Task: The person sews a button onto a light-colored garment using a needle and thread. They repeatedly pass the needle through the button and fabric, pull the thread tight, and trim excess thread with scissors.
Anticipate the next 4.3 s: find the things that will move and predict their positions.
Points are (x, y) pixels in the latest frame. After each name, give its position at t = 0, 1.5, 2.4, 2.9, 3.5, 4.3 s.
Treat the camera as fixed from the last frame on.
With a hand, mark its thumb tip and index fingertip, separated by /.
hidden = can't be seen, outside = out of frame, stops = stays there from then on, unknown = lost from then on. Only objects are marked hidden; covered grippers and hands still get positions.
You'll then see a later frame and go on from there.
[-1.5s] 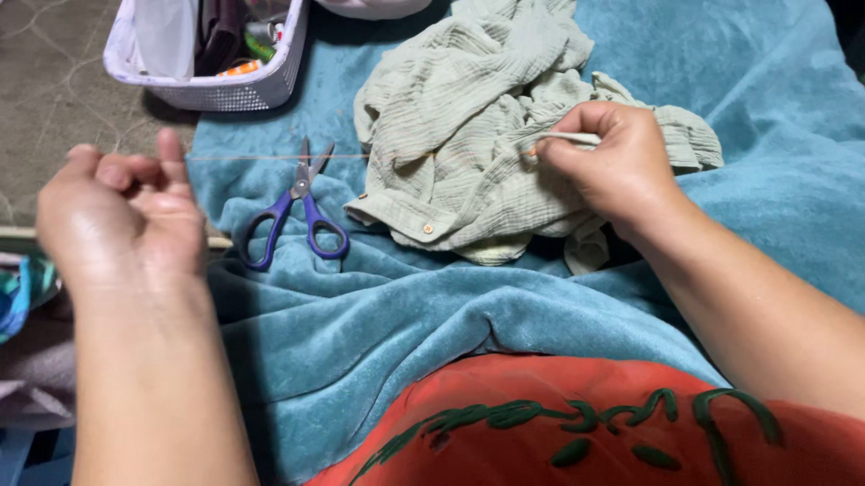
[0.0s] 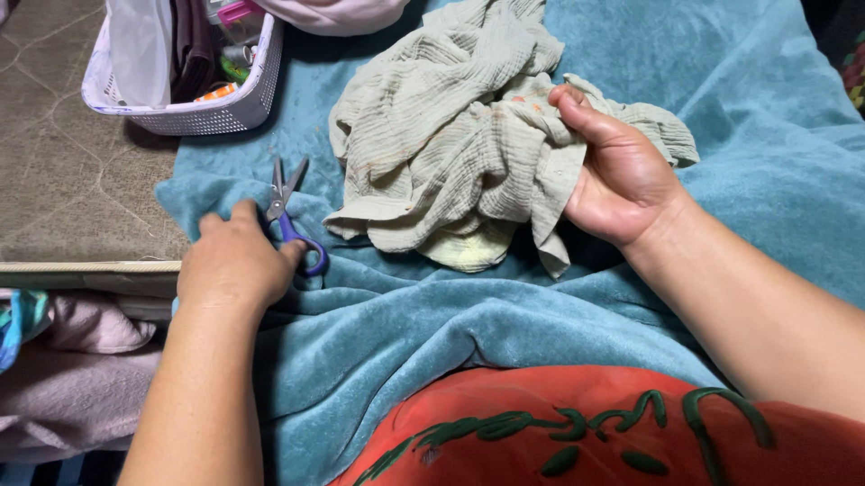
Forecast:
blue-handled scissors: (283, 219) (542, 230) (553, 236) (552, 238) (525, 200) (260, 186)
pale green garment: (466, 135) (461, 130) (459, 134) (458, 133) (456, 124) (489, 145)
needle with orange thread: (406, 155) (406, 155) (406, 155) (406, 155) (410, 153) (464, 131)
left hand: (303, 247)/(245, 208) (540, 246)/(574, 231) (554, 274)/(584, 244) (563, 280)/(588, 246) (538, 218)/(566, 195) (276, 210)/(242, 198)
right hand: (567, 95)/(539, 90) (577, 98)/(565, 95) (582, 91)/(568, 91) (581, 91)/(568, 93) (539, 138)/(533, 143) (552, 103)/(559, 103)

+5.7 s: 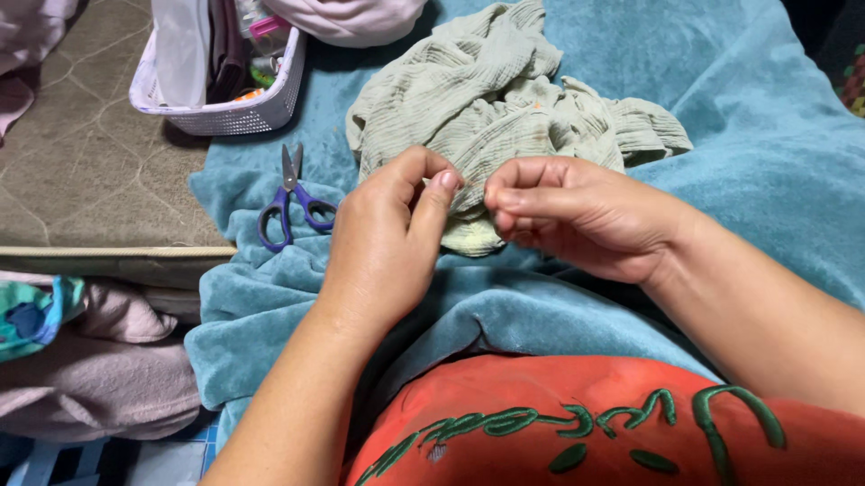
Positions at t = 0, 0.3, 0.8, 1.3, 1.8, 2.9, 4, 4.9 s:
needle with orange thread: (473, 192) (509, 162) (472, 162) (483, 164) (495, 101) (492, 130) (443, 139) (358, 117)
left hand: (446, 175)/(445, 183) (492, 209)/(502, 196) (469, 167)/(464, 166) (463, 150)/(459, 149) (478, 157)/(494, 140) (469, 166)/(493, 157) (397, 158)/(414, 159) (237, 118)/(236, 102)
right hand: (502, 197)/(495, 199) (541, 118)/(531, 128) (486, 171)/(467, 151) (496, 159)/(488, 167) (526, 59)/(518, 61) (492, 104)/(482, 97) (484, 130)/(497, 127) (527, 79)/(526, 58)

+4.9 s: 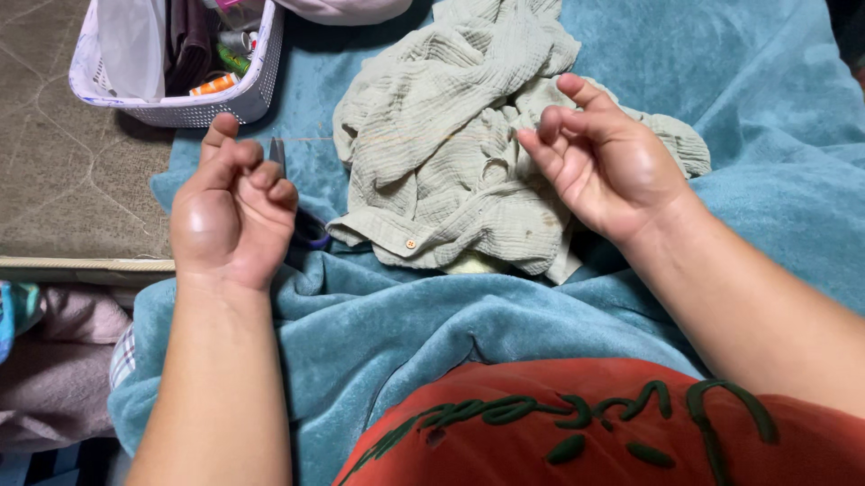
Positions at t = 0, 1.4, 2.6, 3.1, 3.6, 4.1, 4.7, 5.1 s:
pale green garment: (466, 142) (432, 154) (464, 143) (463, 129) (473, 115) (463, 114) (432, 101) (453, 118)
needle with orange thread: (365, 139) (165, 134) hidden hidden hidden hidden hidden hidden
left hand: (224, 137)/(223, 117) (117, 104)/(131, 96) (385, 232)/(367, 207) (359, 189)/(341, 175) (340, 178)/(330, 178) (182, 146)/(175, 149) outside (274, 29)/(261, 16)
right hand: (562, 104)/(561, 78) (638, 62)/(644, 55) (493, 238)/(524, 244) (602, 55)/(553, 55) (651, 35)/(634, 40) (616, 69)/(606, 81) (705, 8)/(680, 17) (664, 54)/(613, 105)

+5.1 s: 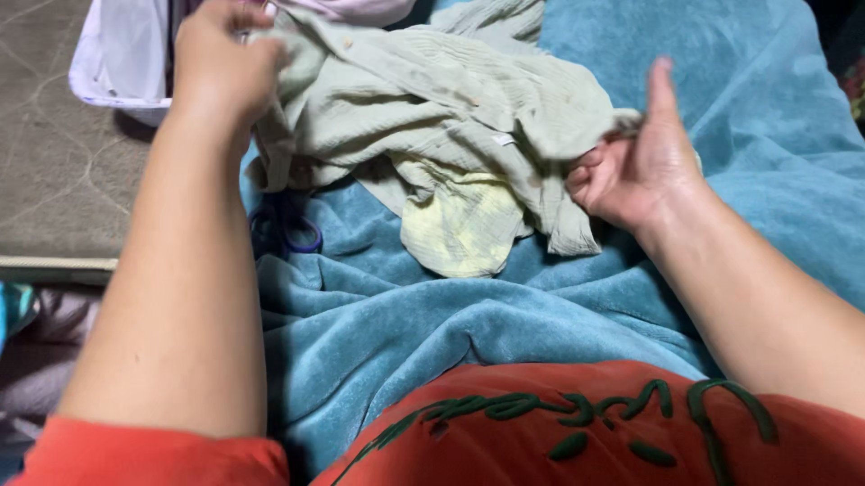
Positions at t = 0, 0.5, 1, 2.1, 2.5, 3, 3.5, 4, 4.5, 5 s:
pale green garment: (446, 121) (451, 106) (600, 69) (645, 82) (620, 88) (603, 92) (605, 109) (599, 105) (587, 113) (543, 132)
left hand: (272, 36)/(259, 23) (282, 155)/(280, 150) (263, 136)/(264, 132) (451, 135)/(463, 139) (502, 123)/(513, 128) (474, 139)/(474, 149) (469, 195)/(467, 202) (441, 109)/(440, 115) (450, 115)/(457, 129) (416, 146)/(413, 159)
right hand: (652, 60)/(604, 109) (516, 116)/(489, 141) outside (580, 104)/(541, 85) (511, 146)/(481, 142) (553, 113)/(497, 104) (502, 131)/(480, 141) (495, 139)/(480, 121) (472, 171)/(458, 153) (535, 105)/(527, 103)

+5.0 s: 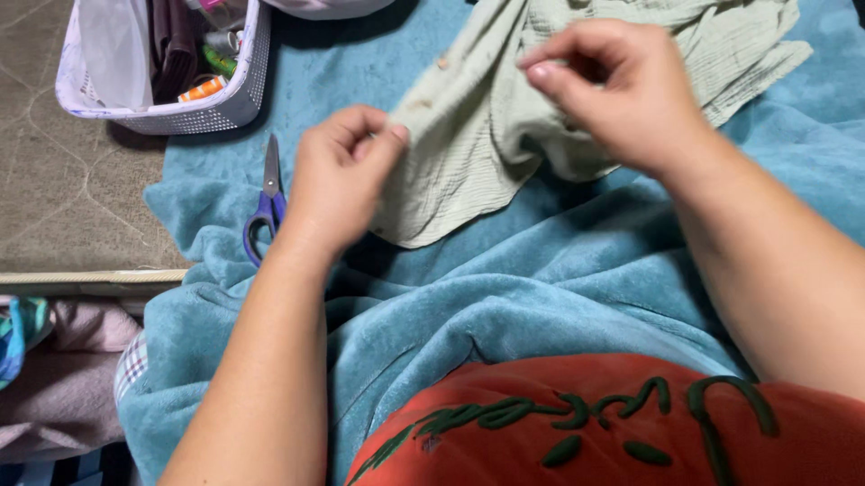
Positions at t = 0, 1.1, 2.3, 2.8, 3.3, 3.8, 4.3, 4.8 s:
blue-handled scissors: (270, 200) (270, 200) (270, 200) (270, 200) (278, 202) (264, 200) (449, 175) (447, 167)
pale green garment: (541, 108) (605, 81) (606, 81) (602, 81) (603, 82) (605, 83) (605, 76) (611, 81)
needle with orange thread: hidden hidden hidden (387, 134) (372, 145) stops
small dark-backed button: hidden (441, 88) hidden (375, 151) stops
left hand: (403, 132)/(402, 145) (438, 92)/(439, 99) (456, 97)/(441, 100) (344, 126)/(340, 127) (295, 206)/(260, 192) (284, 231)/(251, 202) (454, 222)/(432, 169) (445, 218)/(420, 153)
right hand: (530, 79)/(523, 76) (473, 89)/(468, 93) (482, 89)/(472, 97) (497, 77)/(489, 83) (502, 78)/(491, 67) (502, 83)/(496, 65) (489, 98)/(491, 78) (489, 106)/(505, 71)

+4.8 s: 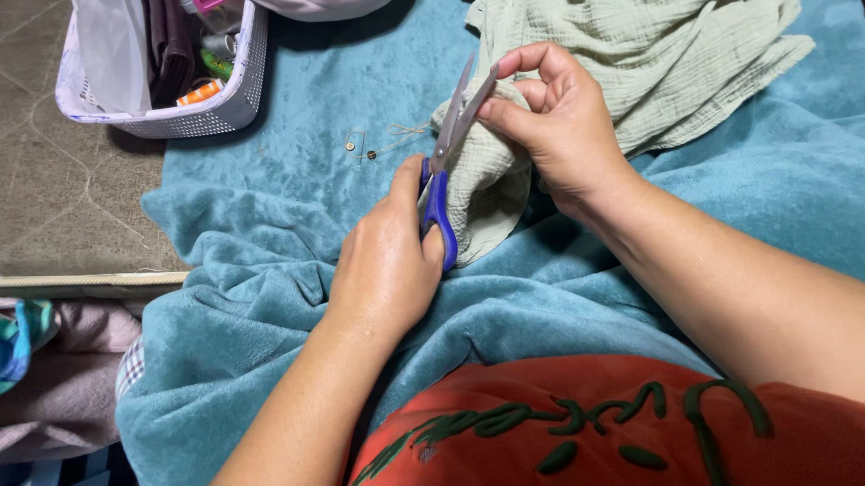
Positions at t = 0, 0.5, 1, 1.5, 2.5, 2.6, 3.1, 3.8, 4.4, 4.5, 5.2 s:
blue-handled scissors: (439, 171) (443, 164) (451, 166) (415, 149) (485, 205) (499, 209) (491, 201) (493, 196) (494, 191) (489, 188) (480, 162)
pale green garment: (608, 81) (610, 82) (606, 81) (605, 82) (614, 61) (616, 62) (611, 72) stops
left hand: (442, 220)/(417, 155) (437, 214)/(424, 157) (449, 219)/(435, 167) (452, 194)/(423, 156) (498, 240)/(514, 207) (510, 249)/(523, 214) (512, 250)/(506, 208) (518, 246)/(505, 205) (518, 245)/(503, 201) (512, 244)/(494, 201) (503, 214)/(487, 170)
right hand: (486, 107)/(501, 72) (482, 110)/(499, 76) (480, 115)/(496, 83) (481, 127)/(468, 65) (513, 90)/(517, 86) (514, 86)/(513, 87) (512, 79)/(506, 85) (500, 93)/(504, 77) (500, 93)/(500, 88) (500, 92)/(500, 88) (491, 94)/(487, 97)

